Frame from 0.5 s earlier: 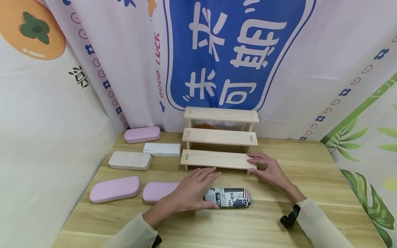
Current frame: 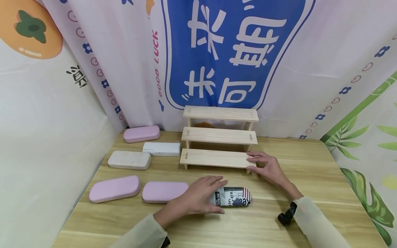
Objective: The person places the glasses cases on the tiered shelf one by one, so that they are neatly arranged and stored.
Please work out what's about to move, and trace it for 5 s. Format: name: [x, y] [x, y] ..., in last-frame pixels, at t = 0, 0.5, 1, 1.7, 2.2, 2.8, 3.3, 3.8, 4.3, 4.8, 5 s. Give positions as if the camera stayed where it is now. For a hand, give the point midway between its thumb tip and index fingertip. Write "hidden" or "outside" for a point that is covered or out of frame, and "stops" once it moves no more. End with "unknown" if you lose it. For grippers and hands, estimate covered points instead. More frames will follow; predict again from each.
newspaper-print glasses case: [228, 197] [227, 197] [227, 197] [226, 197] [224, 190] [220, 175] [221, 164] [223, 151] [225, 138] [229, 128] [231, 125]
left hand: [220, 195] [222, 197] [221, 197] [219, 195] [217, 189] [213, 175] [212, 164] [214, 151] [217, 138] [220, 128] [222, 125]

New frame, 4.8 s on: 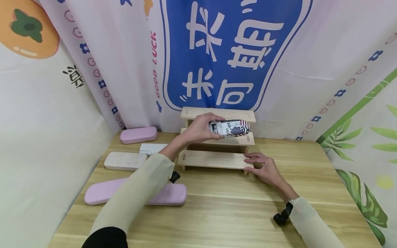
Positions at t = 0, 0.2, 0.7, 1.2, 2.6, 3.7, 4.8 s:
newspaper-print glasses case: [226, 129] [229, 127] [235, 118] [238, 114] [243, 113] stops
left hand: [218, 129] [220, 126] [226, 118] [230, 114] [234, 111] [235, 111] [219, 137]

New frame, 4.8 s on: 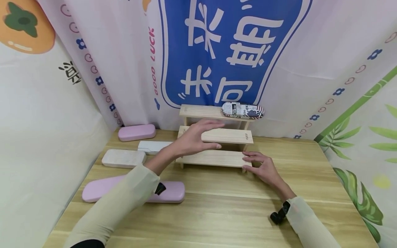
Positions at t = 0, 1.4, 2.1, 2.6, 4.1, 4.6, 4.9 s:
pink glasses case: [163, 192] [163, 192] [163, 192] [163, 192] [167, 186] [167, 179] [169, 173]
left hand: [217, 136] [180, 168] [167, 182] [163, 188] [161, 187] [161, 179] [162, 173]

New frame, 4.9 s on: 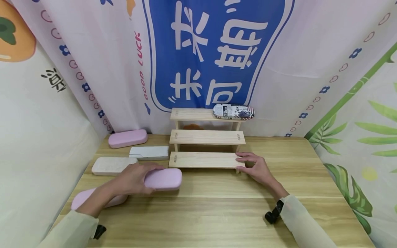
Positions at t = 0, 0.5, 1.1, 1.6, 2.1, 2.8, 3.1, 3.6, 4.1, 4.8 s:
pink glasses case: [158, 180] [160, 163] [169, 150] [176, 139] [183, 128] [185, 117] [186, 115] [187, 113] [189, 112] [191, 111]
left hand: [155, 179] [156, 162] [164, 150] [173, 140] [178, 129] [182, 118] [182, 115] [183, 113] [185, 111] [187, 111]

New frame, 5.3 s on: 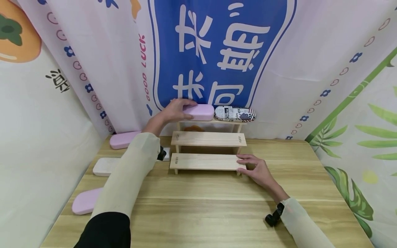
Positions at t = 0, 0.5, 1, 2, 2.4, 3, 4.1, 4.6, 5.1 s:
left hand: [190, 112] [190, 111] [189, 112] [173, 126] [164, 135] [148, 149] [119, 176] [113, 185] [109, 192]

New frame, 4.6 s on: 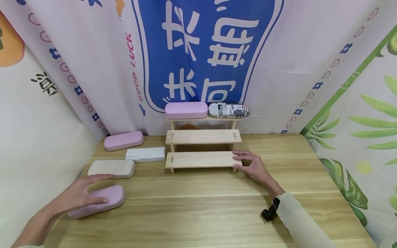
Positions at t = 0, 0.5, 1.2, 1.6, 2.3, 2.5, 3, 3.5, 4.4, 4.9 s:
pink glasses case: [97, 202] [97, 202] [98, 202] [99, 202] [100, 201] [100, 200] [105, 195] [114, 187] [133, 173] [144, 164]
left hand: [107, 188] [103, 195] [102, 198] [102, 198] [103, 198] [103, 197] [108, 191] [117, 183] [134, 169] [143, 162]

